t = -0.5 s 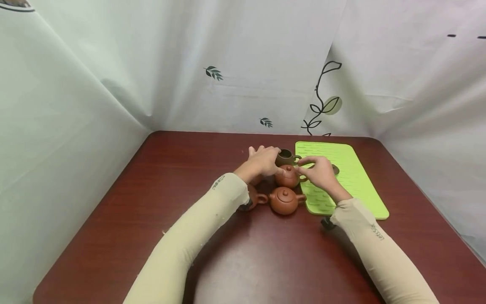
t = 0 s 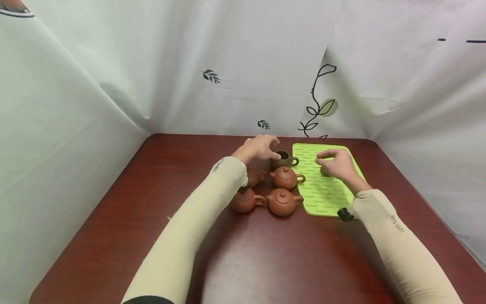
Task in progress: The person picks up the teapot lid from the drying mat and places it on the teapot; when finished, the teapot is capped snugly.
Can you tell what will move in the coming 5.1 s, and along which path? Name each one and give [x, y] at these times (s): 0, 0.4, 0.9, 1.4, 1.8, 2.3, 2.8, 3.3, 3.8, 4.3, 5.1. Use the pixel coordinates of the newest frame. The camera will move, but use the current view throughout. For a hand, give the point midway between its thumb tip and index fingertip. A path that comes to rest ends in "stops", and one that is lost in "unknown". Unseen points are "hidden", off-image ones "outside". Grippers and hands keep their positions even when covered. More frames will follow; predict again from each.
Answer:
dark brown round teapot lid: [326, 171] [326, 171] [326, 171] [327, 170] [327, 170] [324, 168] [319, 161] [312, 159] [303, 156] [293, 153] [283, 153]
right hand: [316, 159] [326, 162] [329, 165] [327, 168] [327, 169] [324, 167] [320, 161] [312, 158] [303, 156] [293, 153] [283, 151]

